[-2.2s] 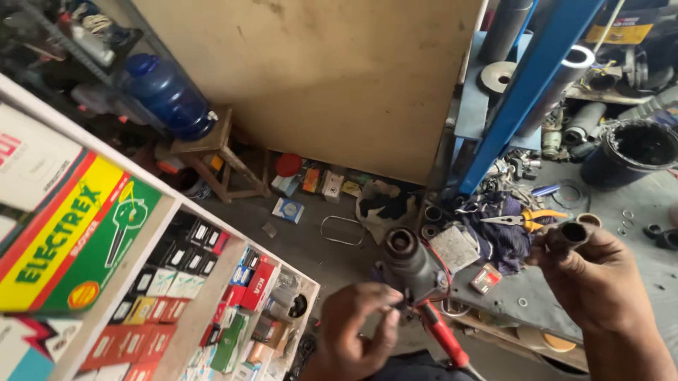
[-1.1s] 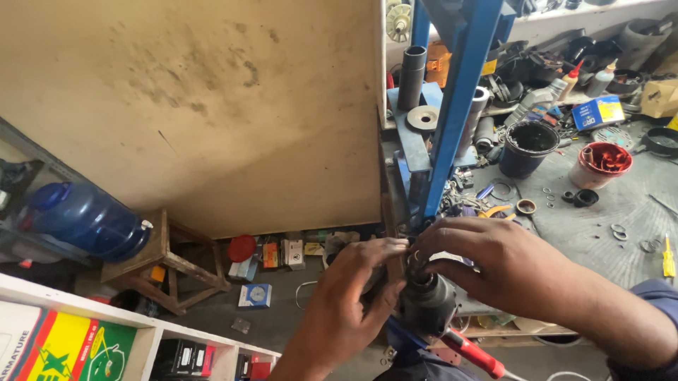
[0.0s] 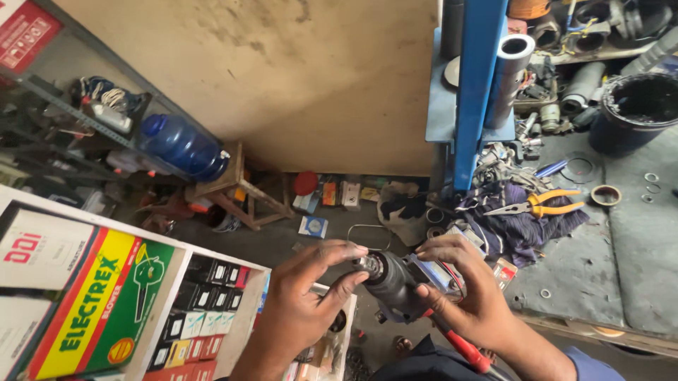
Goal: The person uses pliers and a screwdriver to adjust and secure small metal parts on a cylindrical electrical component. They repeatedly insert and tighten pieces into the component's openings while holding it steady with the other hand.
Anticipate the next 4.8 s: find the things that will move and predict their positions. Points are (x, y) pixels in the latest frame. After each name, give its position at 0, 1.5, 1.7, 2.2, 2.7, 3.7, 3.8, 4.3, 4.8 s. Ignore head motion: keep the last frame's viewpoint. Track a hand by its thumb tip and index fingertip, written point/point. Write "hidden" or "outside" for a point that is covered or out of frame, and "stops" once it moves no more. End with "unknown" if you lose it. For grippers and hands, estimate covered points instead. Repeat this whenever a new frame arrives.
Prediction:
grey and red hammer drill: (400, 290) (392, 286) (395, 288) (393, 287) (395, 290) (394, 286) (394, 286) (408, 287) (407, 310)
left hand: (364, 279)/(357, 251) (388, 211)/(375, 193) (434, 191)/(414, 187) (434, 195)/(416, 195) (447, 208)/(421, 198) (428, 219)/(415, 168) (431, 220)/(420, 167) (433, 218)/(428, 182) (412, 238)/(431, 211)
right hand: (420, 290)/(423, 259) (383, 318)/(386, 247) (382, 317)/(378, 250) (383, 314)/(378, 248) (383, 314)/(380, 252) (387, 315)/(379, 249) (387, 314)/(379, 247) (399, 305)/(417, 244) (301, 287)/(327, 262)

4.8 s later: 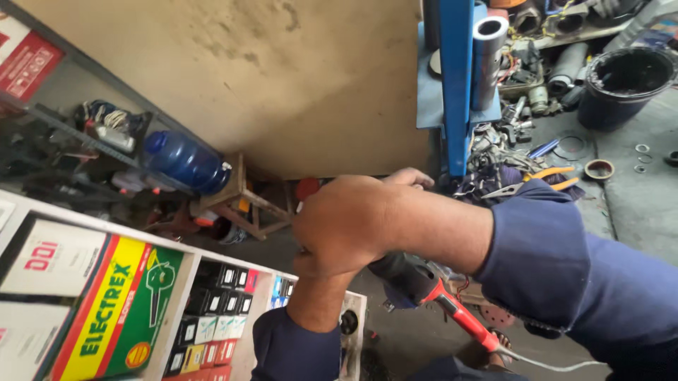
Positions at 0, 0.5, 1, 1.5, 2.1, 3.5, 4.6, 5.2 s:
grey and red hammer drill: (408, 278) (402, 283) (423, 275) (422, 270) (413, 271) (415, 272) (430, 257) (434, 263)
left hand: (406, 208)/(422, 181) (405, 210)/(431, 179) (426, 200)/(443, 181) (427, 192)/(435, 177) (424, 189)/(432, 178) (365, 182)/(372, 169) (429, 201)/(418, 171) (426, 212)/(422, 175)
right hand: (305, 263)/(329, 241) (309, 266)/(337, 241) (555, 255)/(562, 237) (607, 242)/(584, 231) (579, 235)/(588, 225) (584, 232)/(591, 235) (587, 241)/(598, 244) (626, 249)/(619, 234)

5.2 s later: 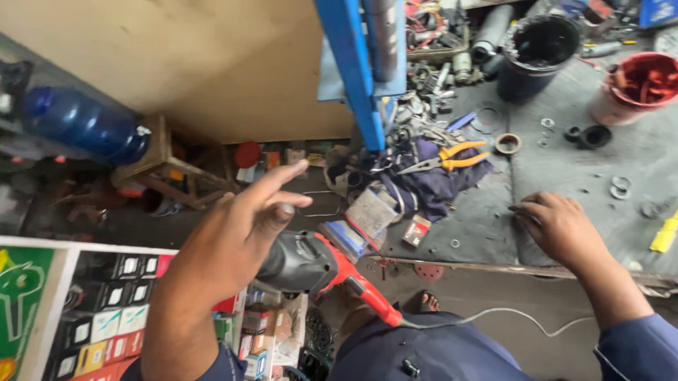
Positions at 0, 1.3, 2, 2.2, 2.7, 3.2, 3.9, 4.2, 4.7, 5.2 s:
grey and red hammer drill: (303, 264) (298, 264) (287, 276) (287, 283) (274, 288) (273, 287) (285, 277) (293, 275) stops
left hand: (293, 206)/(297, 160) (295, 200)/(292, 157) (266, 209)/(303, 164) (289, 210)/(304, 167) (247, 221)/(278, 140) (247, 217)/(270, 123) (243, 221)/(252, 124) (241, 219)/(260, 118) (250, 218)/(270, 122) (272, 221)/(296, 139)

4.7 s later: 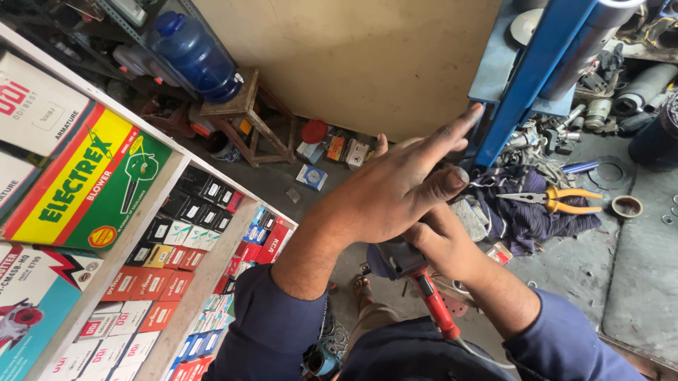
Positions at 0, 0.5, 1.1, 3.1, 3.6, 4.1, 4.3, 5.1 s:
grey and red hammer drill: (403, 257) (399, 257) (397, 240) stops
green-handled long-nose pliers: hidden hidden hidden hidden hidden (373, 323) (379, 329) (335, 277)
left hand: (456, 185)/(471, 104) (461, 195)/(481, 128) (358, 200)/(381, 145) (358, 273)/(355, 247) (397, 292)/(387, 257) outside/(408, 338) (337, 374)/(389, 346) (284, 292)/(355, 291)
right hand: (404, 227)/(395, 201) (404, 225)/(389, 215) (414, 252)/(412, 205) unknown

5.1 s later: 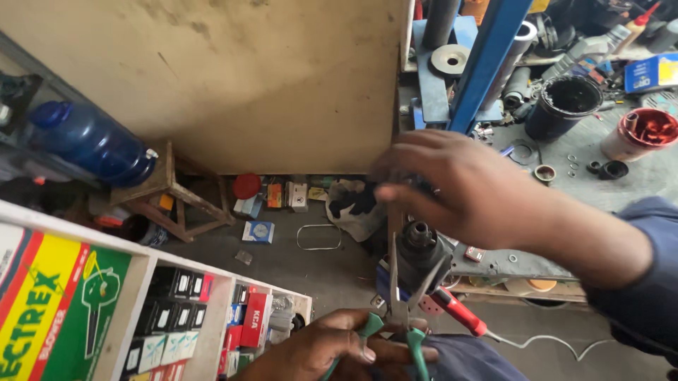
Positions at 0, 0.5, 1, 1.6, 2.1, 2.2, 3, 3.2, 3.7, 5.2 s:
green-handled long-nose pliers: (399, 321) (391, 305) (398, 310) (409, 315) (416, 320) (418, 321) (416, 311) (402, 322) (351, 316) (622, 237)
left hand: (363, 358)/(419, 326) (358, 333)/(416, 322) (368, 340)/(422, 329) (387, 348)/(444, 351) (397, 352)/(437, 349) (405, 355)/(441, 353) (408, 320)/(455, 341) (399, 341)/(433, 335) (375, 318)/(372, 299) (561, 228)/(555, 230)
right hand: (387, 202)/(384, 181) (318, 197)/(324, 174) (323, 217)/(323, 183) (331, 234)/(342, 211) (339, 249)/(341, 231) (340, 251)/(344, 234) (340, 248)/(336, 230) (348, 218)/(338, 207) (498, 284)/(487, 262) (615, 258)/(620, 229)

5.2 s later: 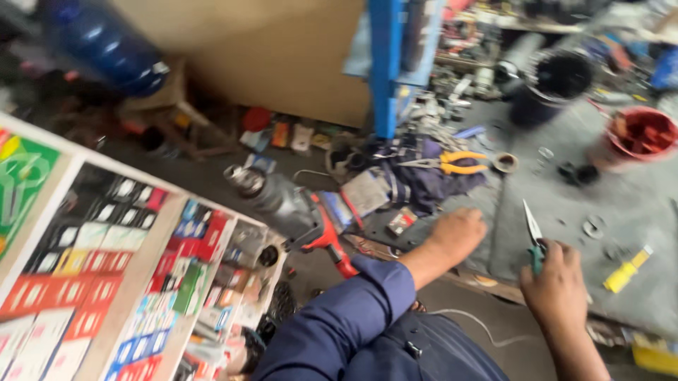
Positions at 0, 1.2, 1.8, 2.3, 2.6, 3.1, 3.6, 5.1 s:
grey and red hammer drill: (284, 208) (284, 208) (284, 208) (281, 210) (280, 208) (279, 203) (280, 204) (272, 201)
green-handled long-nose pliers: (537, 246) (508, 235) stops
left hand: (483, 222)/(478, 222) (280, 284)/(289, 277) (218, 209)/(204, 195) (229, 198)/(223, 186) (232, 197)/(228, 188) (223, 199)/(215, 184) (222, 193)/(212, 174) (208, 199)/(196, 184)
right hand: (525, 265)/(543, 238) (295, 280)/(291, 272) (267, 247)/(262, 232) (278, 230)/(282, 207) (270, 231)/(279, 193) (254, 218)/(272, 151) (255, 215)/(264, 162) (245, 204)/(252, 158)

